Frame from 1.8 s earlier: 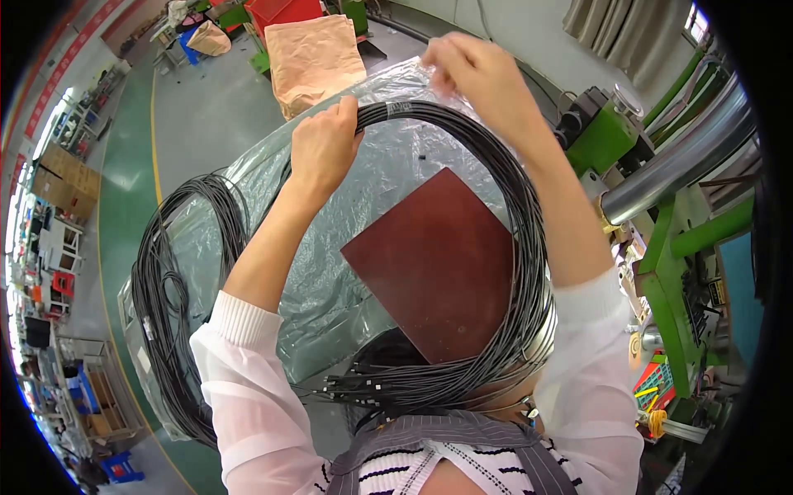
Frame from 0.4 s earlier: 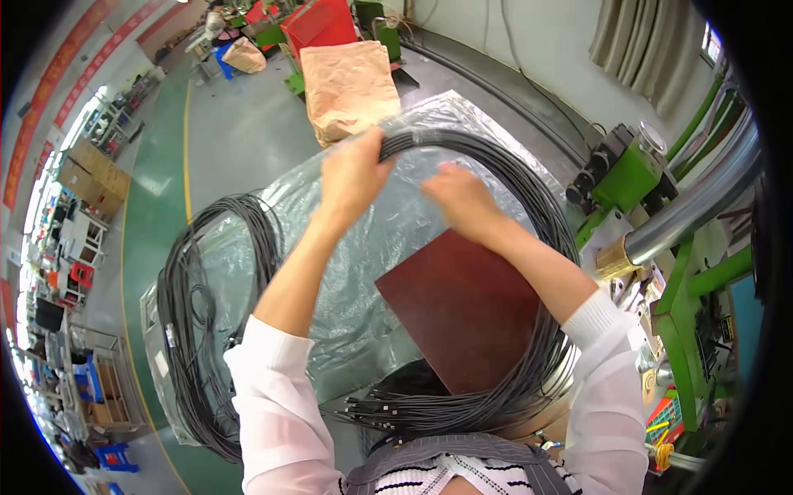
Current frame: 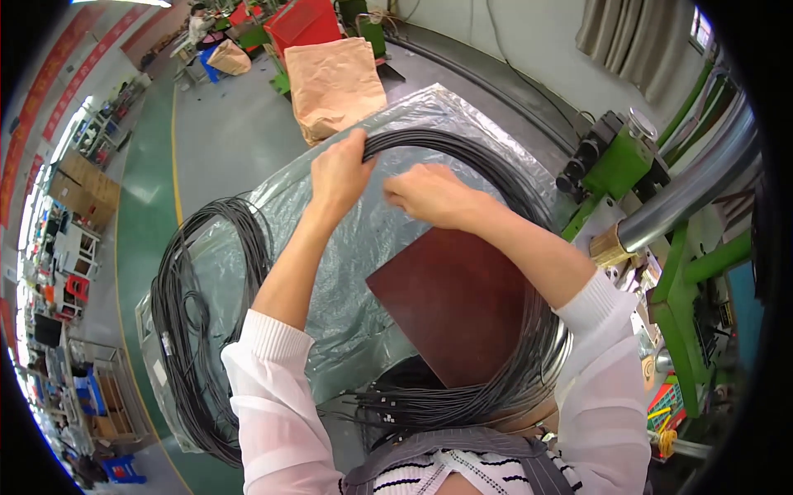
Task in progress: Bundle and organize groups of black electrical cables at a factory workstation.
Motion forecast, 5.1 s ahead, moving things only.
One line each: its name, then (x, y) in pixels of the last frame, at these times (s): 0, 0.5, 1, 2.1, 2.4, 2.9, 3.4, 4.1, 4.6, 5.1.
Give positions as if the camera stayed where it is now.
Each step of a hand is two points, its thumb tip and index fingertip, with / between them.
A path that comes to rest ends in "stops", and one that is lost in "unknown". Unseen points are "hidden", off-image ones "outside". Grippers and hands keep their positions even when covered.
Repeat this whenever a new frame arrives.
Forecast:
long bundle of black cables: (477, 151) (462, 162) (427, 167) (157, 154) hidden hidden hidden hidden hidden hidden
left hand: (377, 152)/(361, 146) (343, 148)/(331, 139) (377, 177)/(366, 172) (80, 388)/(67, 367) unknown
right hand: (404, 188)/(403, 187) (452, 173)/(454, 172) (441, 170)/(441, 141) (561, 59)/(557, 58) (312, 150)/(310, 89) unknown

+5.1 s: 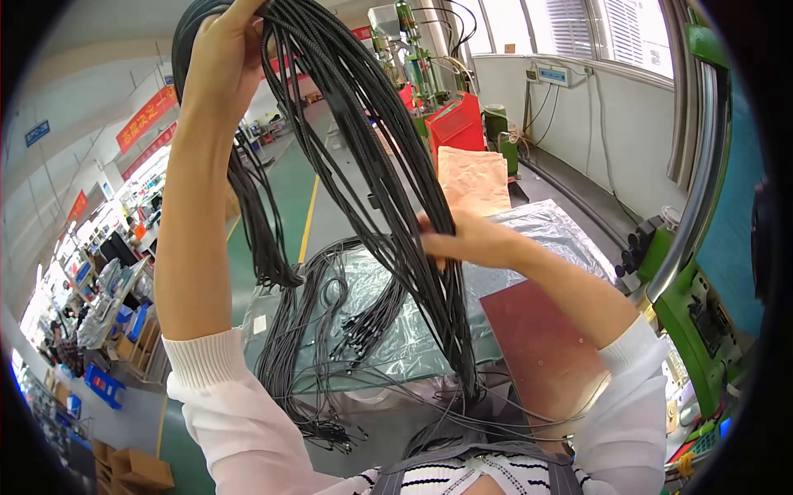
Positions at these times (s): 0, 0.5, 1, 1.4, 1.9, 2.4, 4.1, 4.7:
long bundle of black cables: (325, 56) (412, 108) (424, 131) (379, 88) (382, 97) (430, 80) (426, 171) (419, 124)
left hand: outside outside outside outside outside outside/(336, 2) outside/(389, 3) outside
right hand: (416, 247)/(419, 247) (350, 60)/(341, 77) (365, 66)/(360, 73) (430, 159)/(412, 121) (450, 300)/(440, 284) (414, 155)/(404, 159) (381, 58)/(382, 57) (489, 246)/(486, 231)

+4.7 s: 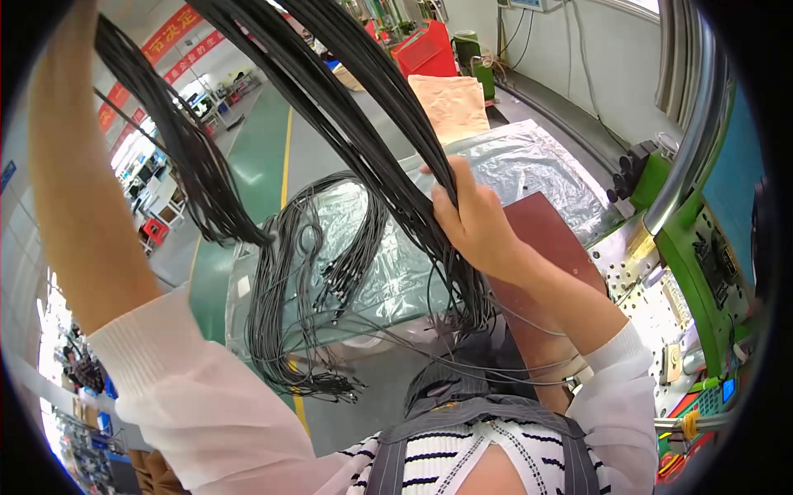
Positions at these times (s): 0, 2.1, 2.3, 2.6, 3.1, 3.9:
long bundle of black cables: (328, 62) (381, 129) (293, 118) (268, 7) outside (358, 127)
right hand: (443, 203)/(436, 184) (435, 202)/(422, 173) (451, 295)/(444, 276) (441, 239)/(410, 128) outside (392, 198)/(376, 218)

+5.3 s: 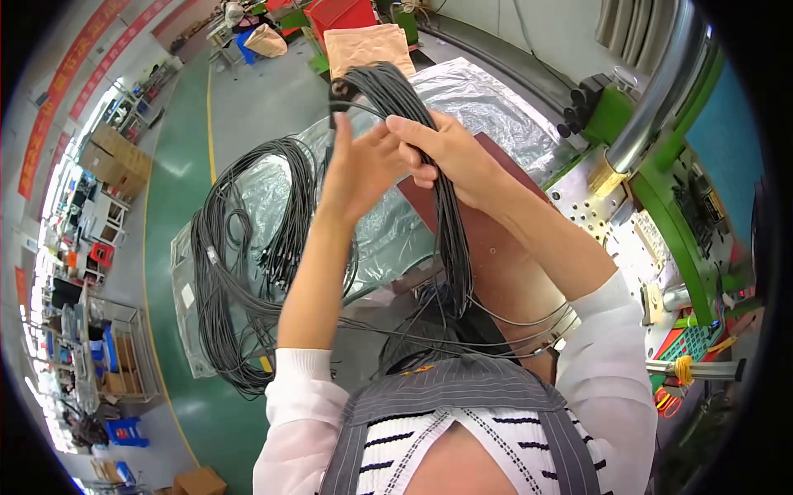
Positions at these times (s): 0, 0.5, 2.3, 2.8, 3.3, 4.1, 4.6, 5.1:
long bundle of black cables: (384, 89) (249, 76) (120, 22) (141, 36) (156, 46) (72, 43) (149, 29) hidden
left hand: (332, 112)/(410, 122) (312, 56)/(346, 52) unknown
right hand: (396, 120)/(397, 138) (373, 145)/(360, 102) (153, 74)/(179, 55) (122, 4)/outside (382, 141)/(370, 128) (361, 177)/(347, 140) (448, 153)/(418, 101) unknown

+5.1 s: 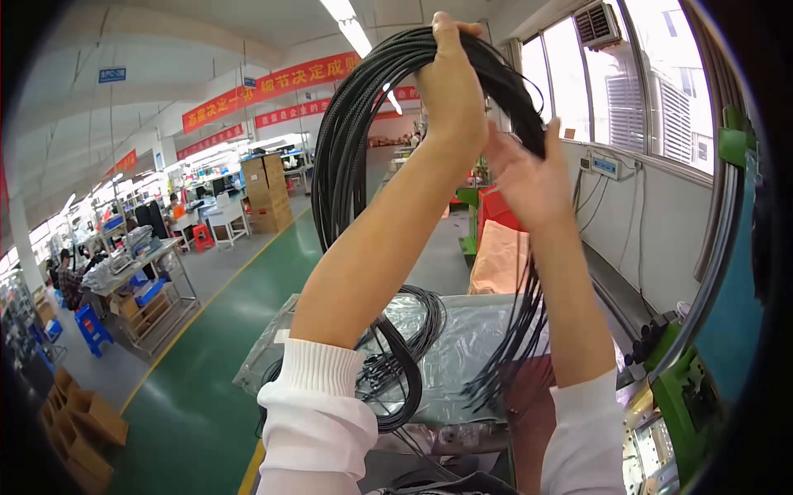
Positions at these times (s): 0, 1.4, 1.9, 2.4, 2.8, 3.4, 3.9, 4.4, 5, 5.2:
long bundle of black cables: (384, 62) (492, 389) (490, 384) (490, 392) (495, 390) (489, 393) (489, 394) (498, 392) stops
left hand: (439, 18)/(471, 31) (490, 358)/(484, 346) (532, 419)/(530, 425) (538, 413)/(543, 417) (550, 420)/(553, 419) (551, 416)/(548, 418) (550, 413)/(548, 420) (550, 431)/(548, 431) stops
right hand: (553, 123)/(502, 126) (580, 363)/(560, 370) (541, 431)/(535, 431) (534, 449)/(533, 443) (544, 443)/(535, 446) (547, 449)/(541, 453) (549, 449)/(542, 448) (546, 439)/(538, 441) (548, 445)/(543, 441) (549, 447)/(546, 442)

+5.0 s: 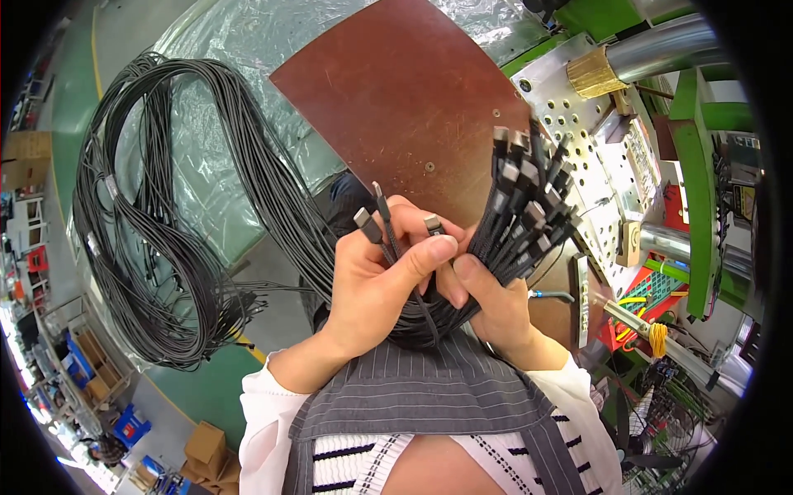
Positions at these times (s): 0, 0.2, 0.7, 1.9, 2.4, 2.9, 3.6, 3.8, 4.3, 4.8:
left hand: (447, 242)/(449, 237) (449, 243)/(450, 237) (429, 204)/(450, 187) (445, 219)/(440, 202) (462, 225)/(457, 223) (475, 242)/(471, 232) (450, 215)/(443, 206) (454, 229)/(444, 213) (465, 218)/(473, 199) (456, 225)/(457, 218)
right hand: (463, 258)/(449, 247) (468, 266)/(456, 253) (466, 260)/(450, 257) (470, 278)/(457, 278) (465, 285)/(456, 271) (477, 285)/(460, 277) (467, 265)/(457, 263) (468, 287)/(458, 288) (463, 273)/(450, 278) (473, 272)/(453, 275)

